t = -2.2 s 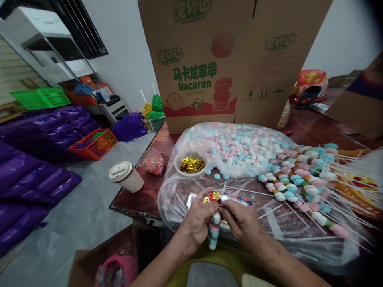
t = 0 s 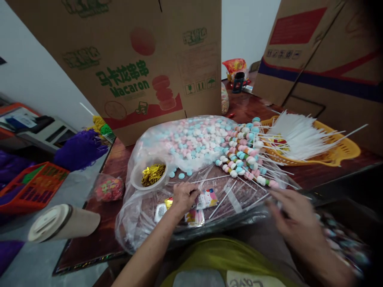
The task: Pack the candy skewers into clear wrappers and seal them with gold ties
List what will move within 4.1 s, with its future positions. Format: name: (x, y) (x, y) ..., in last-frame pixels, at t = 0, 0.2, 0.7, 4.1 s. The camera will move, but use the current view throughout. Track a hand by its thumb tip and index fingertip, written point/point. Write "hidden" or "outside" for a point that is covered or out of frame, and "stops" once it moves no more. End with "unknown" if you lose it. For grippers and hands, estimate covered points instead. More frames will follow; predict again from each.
left hand: (200, 192)/(200, 192) (204, 197)/(201, 191) (201, 192)/(200, 192) (224, 220)/(213, 210)

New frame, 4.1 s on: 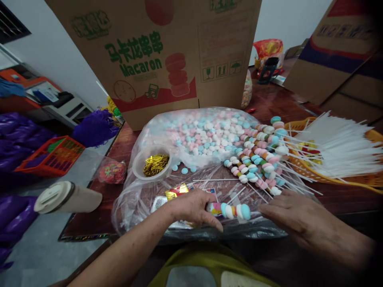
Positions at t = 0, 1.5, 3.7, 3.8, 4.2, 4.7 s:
pastel candy skewer: (228, 210) (203, 208) hidden (144, 220) (134, 223) (183, 210)
clear printed wrapper: (202, 208) (204, 208) hidden (144, 220) (134, 223) (183, 210)
left hand: (224, 233)/(213, 217) (226, 232)/(218, 217) (162, 220)/(167, 224) (152, 211)/(157, 216) (134, 203)/(142, 200) (189, 188)/(191, 189)
right hand: (273, 212)/(262, 215) (246, 207)/(240, 209) (159, 195)/(169, 203) (144, 171)/(153, 175) (146, 160)/(150, 165) (205, 194)/(203, 196)

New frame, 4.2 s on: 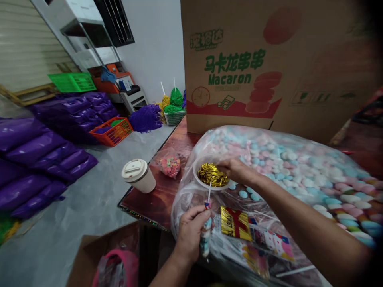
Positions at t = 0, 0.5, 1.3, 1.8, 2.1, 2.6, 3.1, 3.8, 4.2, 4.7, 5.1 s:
pastel candy skewer: (206, 234) (276, 254) (288, 274) (282, 281) outside (314, 245) (297, 243) hidden hidden hidden hidden
clear printed wrapper: (206, 234) (276, 254) (288, 274) (282, 281) outside (314, 245) (297, 243) hidden hidden hidden hidden
clear printed wrapper: hidden hidden hidden hidden hidden hidden hidden (280, 232) (264, 230) (273, 233) (324, 261)
gold twist tie: hidden (298, 241) (298, 251) (291, 252) (304, 266) hidden hidden hidden hidden hidden hidden
left hand: (210, 211)/(211, 211) (291, 230)/(282, 229) (305, 248)/(294, 247) (300, 257)/(292, 266) (311, 271)/(298, 276) (294, 238)/(273, 224) (283, 229)/(306, 241) (323, 273)/(311, 278) (246, 215)/(246, 205) (264, 221)/(262, 211) (334, 277)/(324, 275)
right hand: (219, 168)/(218, 175) (307, 248)/(293, 245) (316, 263)/(304, 264) (294, 254)/(292, 220) (310, 274)/(292, 268) (320, 262)/(304, 258) (298, 262)/(296, 278) unknown

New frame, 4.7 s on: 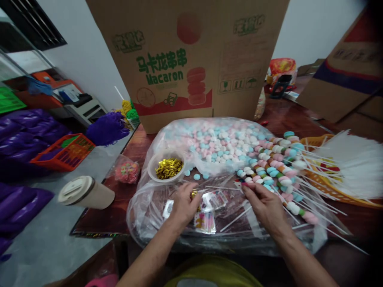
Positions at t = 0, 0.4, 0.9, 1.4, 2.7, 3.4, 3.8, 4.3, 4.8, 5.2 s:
pastel candy skewer: hidden hidden hidden hidden (244, 208) (233, 218) (229, 222) (225, 220) (218, 220) (219, 219)
clear printed wrapper: (209, 199) (233, 206) (227, 192) (214, 192) (220, 208) (219, 218) (225, 222) (225, 220) (218, 220) (219, 219)
left hand: (202, 193)/(202, 185) (240, 213)/(236, 215) (223, 195)/(223, 202) (205, 194)/(209, 196) (225, 208)/(222, 207) (237, 248)/(234, 206) (240, 248)/(227, 228) (251, 245)/(236, 228) (222, 239)/(222, 222) (241, 249)/(240, 226)
right hand: (242, 188)/(237, 189) (248, 209)/(245, 212) (273, 148)/(272, 158) unknown

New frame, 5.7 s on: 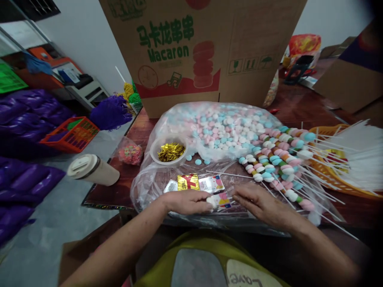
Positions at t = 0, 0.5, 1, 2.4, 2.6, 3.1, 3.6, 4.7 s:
pastel candy skewer: (206, 203) (193, 213) (195, 224) (147, 194) (156, 184) (198, 193) (199, 204) (205, 177)
clear printed wrapper: (206, 203) (193, 213) (195, 224) (147, 194) (156, 184) (198, 193) (199, 204) (205, 177)
gold twist tie: hidden hidden hidden (172, 146) (181, 157) (208, 176) (209, 183) hidden
left hand: (219, 206)/(217, 207) (206, 195)/(205, 204) (210, 207)/(206, 217) (150, 175)/(157, 179) (159, 166)/(165, 166) (203, 170)/(203, 172) (211, 186)/(214, 190) (172, 157)/(203, 162)
right hand: (234, 197)/(237, 206) (213, 188)/(213, 182) (209, 188)/(211, 193) (176, 148)/(178, 151) (183, 159)/(185, 165) (213, 177)/(211, 180) (213, 182)/(206, 164) (219, 191)/(217, 198)

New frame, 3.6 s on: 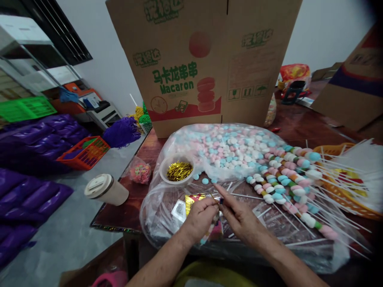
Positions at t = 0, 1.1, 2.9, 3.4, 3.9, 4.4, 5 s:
pastel candy skewer: (209, 227) (214, 198) hidden hidden hidden hidden hidden
pastel candy skewer: hidden hidden hidden hidden (312, 154) (300, 180) (274, 212)
clear printed wrapper: (209, 227) (214, 198) hidden hidden hidden hidden hidden
clear printed wrapper: hidden hidden (221, 204) (235, 205) (237, 189) (232, 192) (235, 206)
left hand: (220, 208)/(223, 213) (183, 179)/(210, 183) (226, 202)/(227, 202) (239, 203)/(234, 205) (229, 193)/(230, 199) (221, 193)/(225, 196) (228, 201)/(226, 212)
right hand: (222, 204)/(214, 184) (228, 213)/(226, 221) (262, 222)/(266, 200) (258, 202)/(256, 210) (307, 160)/(306, 169) (347, 194)/(327, 176) (333, 220)/(293, 207)

